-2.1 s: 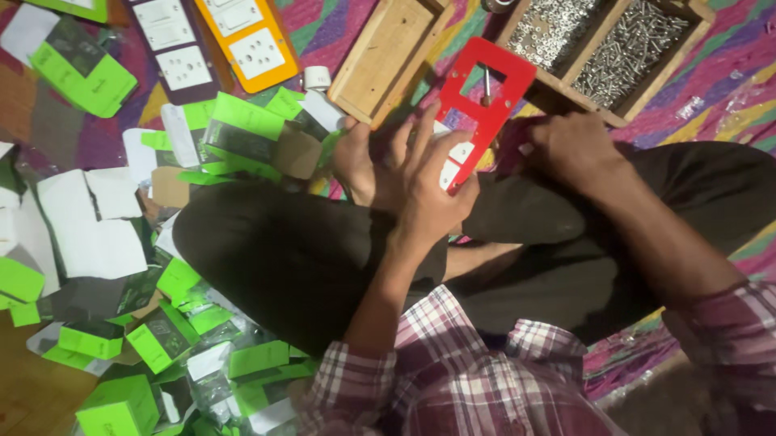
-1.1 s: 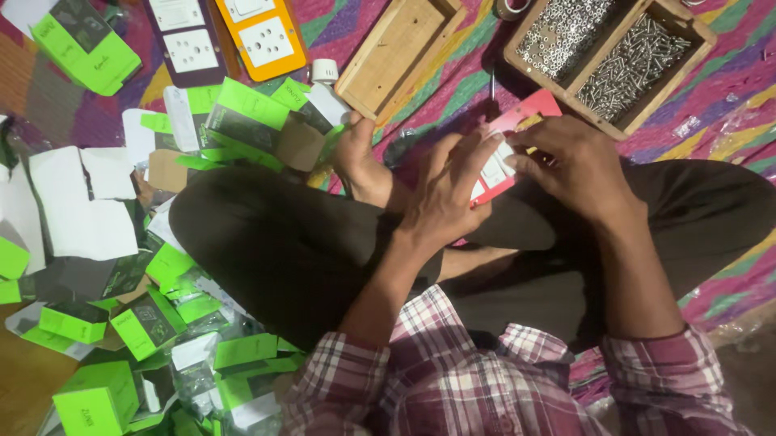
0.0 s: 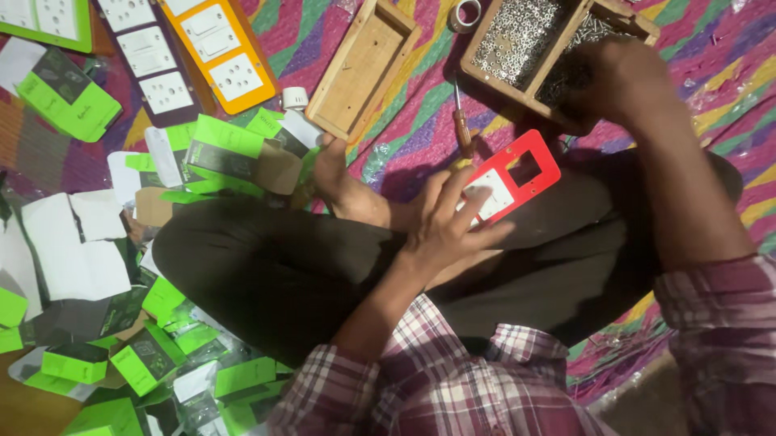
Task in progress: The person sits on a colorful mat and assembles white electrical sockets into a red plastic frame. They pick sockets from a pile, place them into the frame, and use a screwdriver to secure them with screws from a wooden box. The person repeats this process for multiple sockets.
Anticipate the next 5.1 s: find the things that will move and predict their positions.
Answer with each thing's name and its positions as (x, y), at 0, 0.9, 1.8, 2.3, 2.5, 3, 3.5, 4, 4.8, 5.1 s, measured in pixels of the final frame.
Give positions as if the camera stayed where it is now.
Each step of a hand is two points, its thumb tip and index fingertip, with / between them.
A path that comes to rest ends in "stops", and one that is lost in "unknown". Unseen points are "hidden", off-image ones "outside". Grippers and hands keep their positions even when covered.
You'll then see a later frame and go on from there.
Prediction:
red plastic switchboard plate: (500, 188) (494, 196) (498, 197) (499, 200) (498, 201) (500, 201) (497, 204) (501, 188) (448, 133) (454, 137)
white switch module: (495, 189) (502, 192) (509, 200) (509, 205) (507, 203) (508, 207) (506, 207) (503, 186) (448, 134) (454, 140)
left hand: (507, 224)/(488, 188) (497, 225)/(502, 211) (508, 217)/(486, 191) (503, 218)/(486, 193) (505, 217)/(483, 197) (504, 218)/(483, 201) (503, 215)/(482, 197) (518, 230)/(497, 170) (423, 159)/(460, 139) (427, 163)/(466, 146)
right hand: (574, 92)/(578, 69) (507, 178)/(512, 170) (501, 199)/(515, 162) (503, 200)/(523, 172) (504, 204)/(522, 169) (513, 197)/(514, 169) (510, 190)/(515, 170) (543, 72)/(554, 54) (516, 88)/(519, 84) (471, 143)/(474, 134)

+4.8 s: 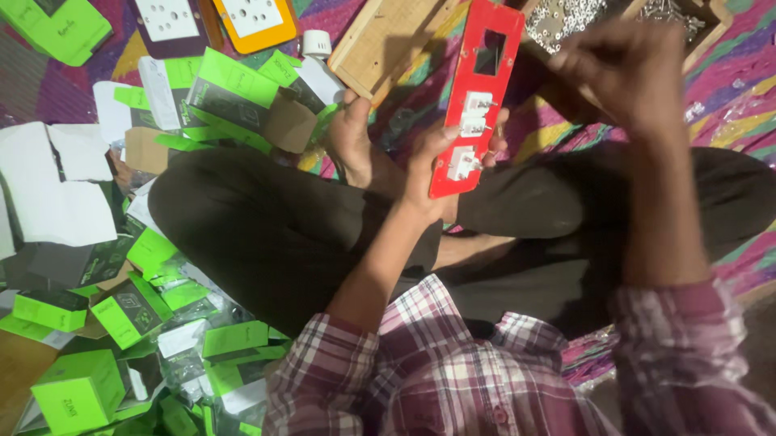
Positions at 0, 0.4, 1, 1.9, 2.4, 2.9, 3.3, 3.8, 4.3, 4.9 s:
left hand: (449, 129)/(488, 111) (452, 134)/(493, 120) (435, 118)/(483, 112) (430, 122)/(488, 121) (431, 127)/(492, 122) (431, 125)/(493, 127) (433, 125)/(495, 130) (432, 123)/(489, 122) (432, 121)/(488, 121) (432, 121)/(483, 124)
right hand: (557, 62)/(562, 58) (500, 117)/(506, 107) (489, 124)/(503, 106) (501, 121)/(508, 107) (501, 129)/(513, 110) (507, 128)/(509, 113) (507, 128)/(512, 114) (501, 119)/(519, 120) (507, 117)/(512, 113) (505, 115)/(504, 111)

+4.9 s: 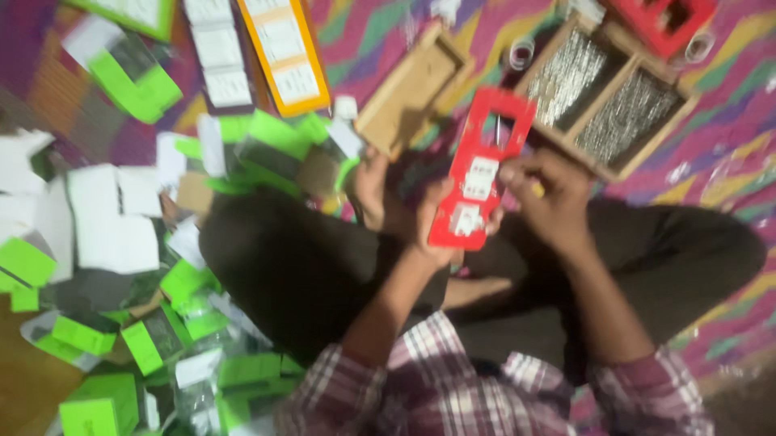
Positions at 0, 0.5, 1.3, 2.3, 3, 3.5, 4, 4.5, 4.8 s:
red plastic switchboard plate: (481, 170) (470, 160) (461, 160) (408, 146) (481, 163) (483, 170) (474, 159) (484, 161) (489, 160)
white switch module: (483, 170) (473, 154) (463, 155) (408, 135) (480, 165) (481, 170) (472, 158) (486, 160) (491, 159)
left hand: (442, 176)/(489, 179) (436, 159)/(483, 161) (425, 159)/(472, 158) (389, 155)/(426, 140) (490, 197)/(484, 162) (490, 202)/(487, 166) (488, 197)/(488, 164) (472, 174)/(476, 159) (469, 174)/(474, 157)
right hand: (507, 172)/(506, 169) (495, 161)/(498, 154) (501, 185)/(502, 143) (502, 188)/(497, 191) (609, 121)/(609, 111) (504, 182)/(506, 170) (509, 186)/(514, 151) (531, 94)/(527, 83) (559, 92)/(562, 88)

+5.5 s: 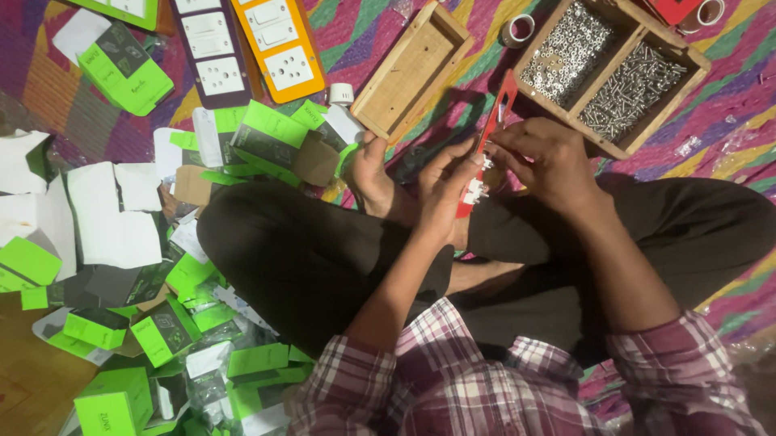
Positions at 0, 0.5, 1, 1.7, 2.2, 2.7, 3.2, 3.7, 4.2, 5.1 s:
red plastic switchboard plate: (487, 145) (473, 140) (476, 142) (484, 142) (484, 142) (483, 142) (484, 146) (490, 150) (487, 146) (468, 148)
white switch module: (487, 161) (477, 134) (480, 141) (487, 140) hidden hidden hidden hidden hidden hidden
right hand: (494, 151)/(494, 137) (509, 155)/(505, 145) (539, 80)/(530, 60) (566, 67)/(567, 59) (488, 138)/(489, 132) (489, 143)/(491, 134) (494, 135)/(493, 130) (506, 141)/(505, 129) (499, 130)/(497, 119) (479, 132)/(488, 139)

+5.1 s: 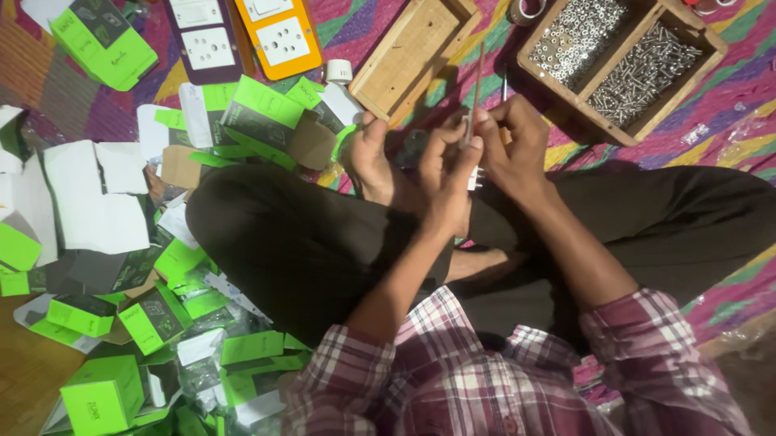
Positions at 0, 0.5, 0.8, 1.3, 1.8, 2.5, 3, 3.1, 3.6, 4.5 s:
red plastic switchboard plate: (470, 131) (494, 121) (506, 158) (494, 138) (483, 158) (502, 198) (503, 201) (504, 201) (507, 201) (513, 200)
white switch module: hidden (491, 120) (512, 161) (501, 147) (495, 169) (507, 204) (508, 205) (509, 206) (516, 205) (519, 204)
white square socket: hidden hidden hidden outside (536, 164) (540, 194) (540, 198) (542, 199) (549, 199) (551, 198)
left hand: (473, 142)/(470, 129) (502, 158)/(494, 119) (520, 190)/(505, 106) (502, 177)/(482, 101) (479, 185)/(507, 113) (510, 243)/(528, 175) (526, 223)/(522, 183) (528, 225)/(526, 184) (536, 224)/(534, 182) (535, 242)/(552, 182)
right hand: (482, 114)/(491, 122) (526, 98)/(521, 101) outside outside (543, 168)/(534, 138) (603, 97)/(604, 87) (602, 141)/(596, 134) (579, 176)/(573, 175) (559, 186)/(565, 176) (596, 90)/(599, 86)

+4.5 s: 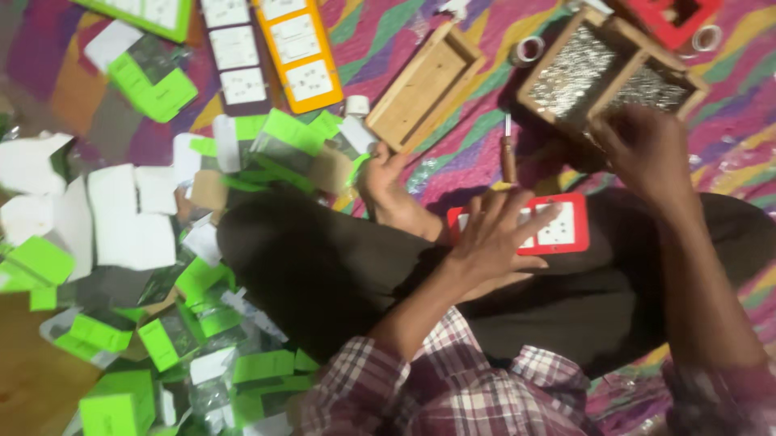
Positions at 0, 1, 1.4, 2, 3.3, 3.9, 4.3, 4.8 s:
red plastic switchboard plate: (519, 226) (483, 186) (486, 190) (489, 187) (491, 201) stops
white switch module: (525, 230) (485, 185) (486, 190) (490, 185) (491, 200) stops
white square socket: (555, 224) (489, 151) (492, 155) (496, 149) (500, 165) stops
left hand: (541, 267)/(556, 210) (468, 171)/(501, 155) (468, 171)/(502, 160) (471, 163)/(506, 163) (470, 173)/(512, 174) stops
right hand: (594, 125)/(597, 121) (523, 154)/(522, 144) (520, 159)/(515, 147) (517, 159)/(515, 143) (525, 171)/(528, 160) stops

